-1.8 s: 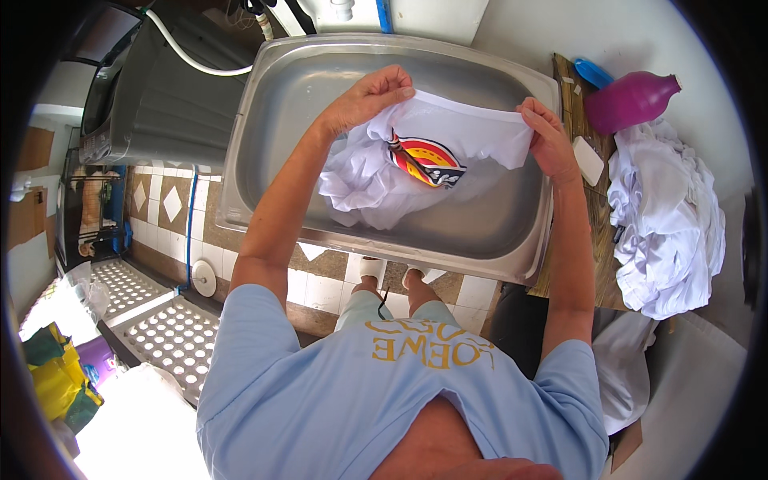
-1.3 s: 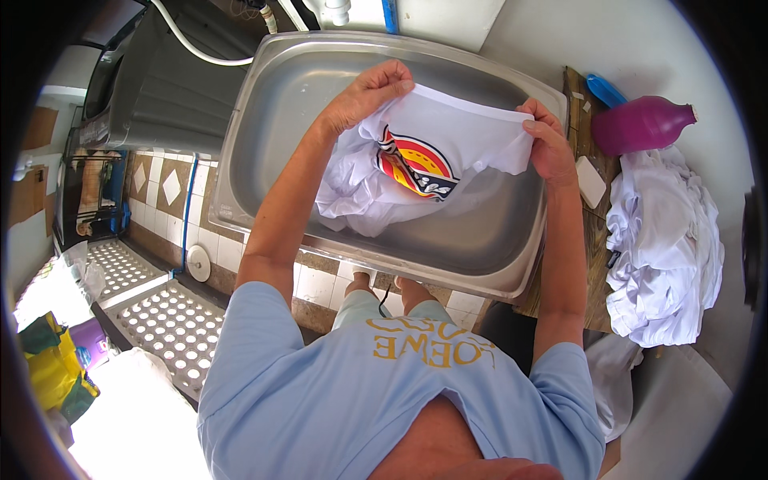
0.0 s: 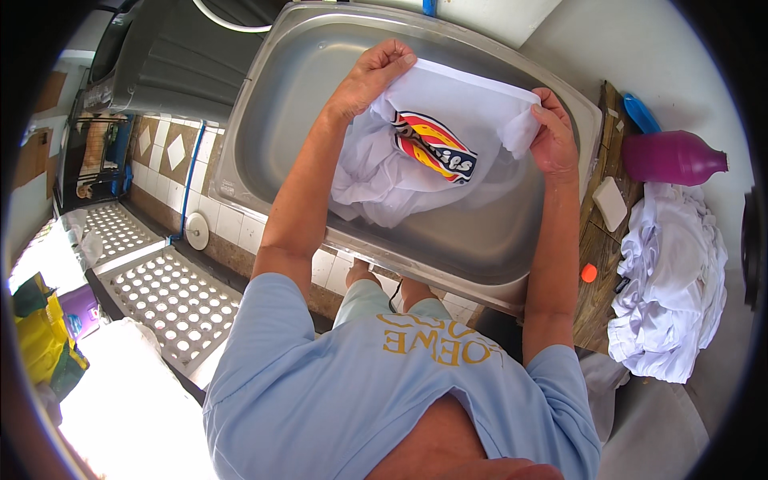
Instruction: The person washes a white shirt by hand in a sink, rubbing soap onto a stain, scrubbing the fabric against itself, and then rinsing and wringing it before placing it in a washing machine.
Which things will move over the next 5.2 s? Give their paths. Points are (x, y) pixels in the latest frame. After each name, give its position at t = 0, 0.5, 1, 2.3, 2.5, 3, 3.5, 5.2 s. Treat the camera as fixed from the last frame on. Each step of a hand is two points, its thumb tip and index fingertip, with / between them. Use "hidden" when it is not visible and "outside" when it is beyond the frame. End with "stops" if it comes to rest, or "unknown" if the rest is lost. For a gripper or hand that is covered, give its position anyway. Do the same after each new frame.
white shirt with colorful logo: (426, 142) (425, 148) (418, 154) (412, 144) (402, 149) (409, 152) (422, 155) (458, 129)
left hand: (413, 59)/(414, 64) (431, 95)/(423, 83) (540, 195)/(524, 185) (542, 164)/(522, 160) (508, 105)/(490, 113) (507, 207)/(503, 188) (443, 106)/(435, 106) (490, 57)/(483, 39)
right hand: (537, 106)/(533, 95) (508, 106)/(501, 109) (495, 109)/(466, 101) (493, 105)/(475, 100) (501, 96)/(478, 91) (550, 118)/(545, 143) (569, 122)/(558, 145) (533, 124)/(546, 108)

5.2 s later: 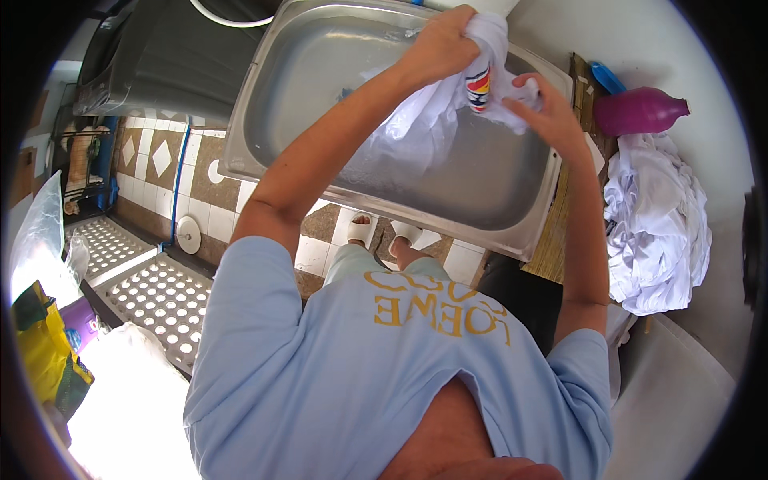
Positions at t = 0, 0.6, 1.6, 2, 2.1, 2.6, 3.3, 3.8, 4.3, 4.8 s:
white shirt with colorful logo: (454, 94) (449, 66) (448, 115) (452, 120) (452, 115) (447, 96) (411, 138) (396, 104) (400, 104) (390, 99)
left hand: (478, 35)/(470, 21) (389, 45)/(430, 47) (421, 91)/(427, 89) (439, 91)/(442, 86) (434, 85)/(436, 80) (498, 127)/(499, 116) (434, 129)/(429, 116) (428, 153)/(432, 136) (449, 141)/(446, 139) (419, 140)/(422, 131)
right hand: (515, 86)/(525, 74) (483, 22)/(463, 13) (492, 85)/(468, 78) (508, 84)/(452, 70) (506, 80)/(457, 69) (461, 60)/(439, 71) (384, 86)/(376, 102) (395, 70)/(387, 88) (387, 90)/(393, 91) (382, 81)/(393, 84)

